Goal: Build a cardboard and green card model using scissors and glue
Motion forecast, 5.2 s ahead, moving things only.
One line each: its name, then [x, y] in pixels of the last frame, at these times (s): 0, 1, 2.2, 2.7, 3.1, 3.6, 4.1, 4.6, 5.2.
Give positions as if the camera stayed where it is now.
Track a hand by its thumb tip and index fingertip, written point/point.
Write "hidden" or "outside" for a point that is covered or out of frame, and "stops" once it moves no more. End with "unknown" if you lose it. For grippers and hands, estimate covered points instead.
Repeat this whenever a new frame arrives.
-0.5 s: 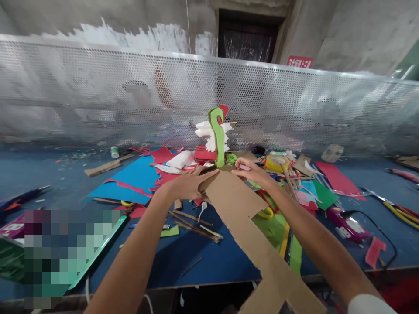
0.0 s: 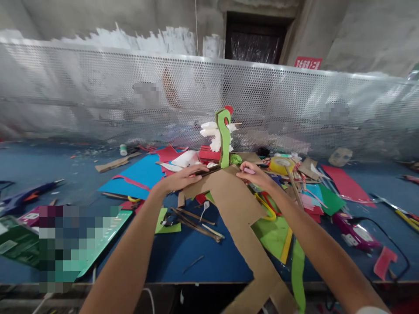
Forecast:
large notched brown cardboard piece: [237, 214] [235, 211] [232, 219] [231, 217] [230, 216] [227, 215] [228, 215] [227, 215] [227, 219]
green card model with long neck: [223, 153] [222, 150] [225, 163] [224, 162] [225, 161] [222, 157] stops
pink pen: [249, 171] [242, 161] [243, 164] [242, 164] [242, 164] [244, 164] [243, 165] [243, 166] [215, 171]
left hand: [203, 176]/[209, 172] [202, 178]/[195, 176] [198, 187]/[188, 184] [198, 188]/[188, 184] [197, 183]/[188, 182] stops
right hand: [236, 174]/[243, 171] [233, 163]/[238, 162] [235, 169]/[241, 167] [235, 172]/[240, 167] [234, 171]/[239, 167] [232, 170]/[238, 166] [233, 169]/[237, 166] [232, 168]/[237, 165] [205, 177]/[205, 177]

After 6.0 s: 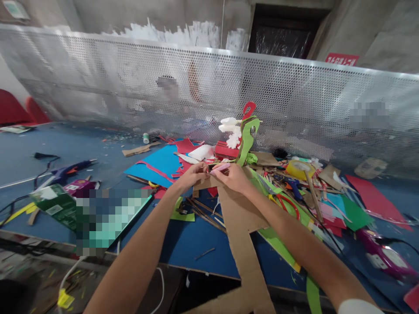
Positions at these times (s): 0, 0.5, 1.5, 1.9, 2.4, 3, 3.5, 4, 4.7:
large notched brown cardboard piece: [240, 218] [239, 218] [239, 217] [239, 217] [239, 216] [239, 214] [249, 210] [284, 210] [277, 202]
green card model with long neck: [243, 154] [243, 153] [243, 153] [243, 153] [243, 152] [240, 151] [238, 148] [231, 157] [231, 159]
pink pen: [221, 167] [222, 167] [222, 167] [222, 166] [222, 166] [267, 162] [265, 171] [278, 176] [262, 177]
left hand: [210, 177]/[203, 172] [210, 177]/[203, 172] [209, 177]/[204, 172] [209, 176]/[203, 172] [209, 177]/[202, 172] [209, 174]/[202, 171] [208, 163]/[202, 165] [219, 173]/[216, 157] [238, 181]/[232, 182]
right hand: [214, 171]/[212, 174] [214, 170]/[212, 174] [215, 170]/[213, 175] [215, 170]/[213, 174] [215, 170]/[212, 174] [260, 161]/[257, 162] [253, 177]/[260, 172] [271, 186]/[274, 181] [257, 187]/[259, 184]

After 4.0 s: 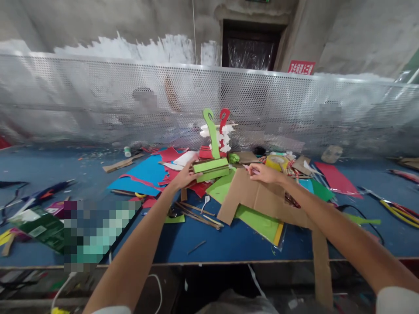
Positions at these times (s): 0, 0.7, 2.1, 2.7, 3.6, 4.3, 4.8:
large notched brown cardboard piece: [262, 198] [256, 193] stops
pink pen: [254, 170] [242, 174] [235, 174] [236, 174] [236, 174] [235, 176] [236, 179]
left hand: [204, 175]/[199, 162] [221, 180]/[216, 181] [225, 189]/[223, 183] stops
right hand: [249, 179]/[252, 175] [239, 182]/[240, 180] [229, 176]/[229, 177] [229, 176]/[229, 177] [230, 175]/[229, 178] [230, 177]/[230, 181] [230, 179]/[231, 181]

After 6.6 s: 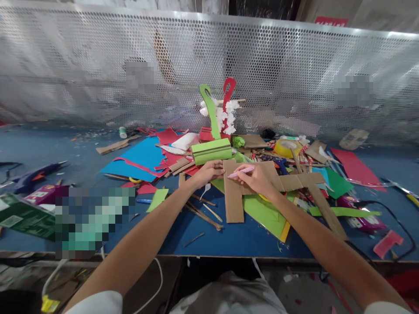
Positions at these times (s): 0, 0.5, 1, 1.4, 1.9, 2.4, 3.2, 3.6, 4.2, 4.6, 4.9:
pink pen: [242, 172] [241, 174] [243, 175] [242, 177] [241, 178] [241, 179] [241, 182] [241, 185] [240, 175] stops
right hand: [236, 172]/[233, 176] [236, 173]/[234, 178] [237, 175]/[235, 177] [235, 178]/[234, 181] [236, 179]/[234, 182] [236, 182]/[234, 185] [236, 186]/[234, 189] [235, 189]/[234, 191] [234, 177]/[233, 178] [235, 178]/[233, 179] [235, 180]/[235, 181]

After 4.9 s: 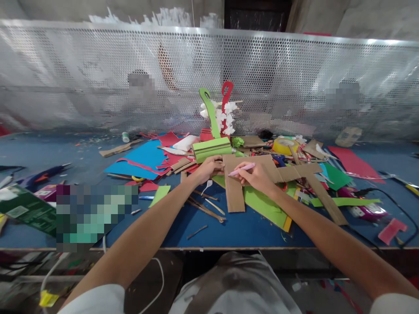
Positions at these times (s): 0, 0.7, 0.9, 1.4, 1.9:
large notched brown cardboard piece: [263, 170] [263, 170] [263, 170] [264, 165] [229, 116]
pink pen: [242, 169] [242, 176] [242, 177] [261, 160] [243, 174]
left hand: [227, 167]/[226, 161] [228, 168]/[226, 161] [228, 168]/[227, 161] [226, 164]/[224, 153] [206, 139]/[196, 137]
right hand: [236, 172]/[236, 174] [236, 179]/[237, 183] [236, 179]/[236, 183] [257, 160]/[250, 161] [251, 174]/[243, 171]

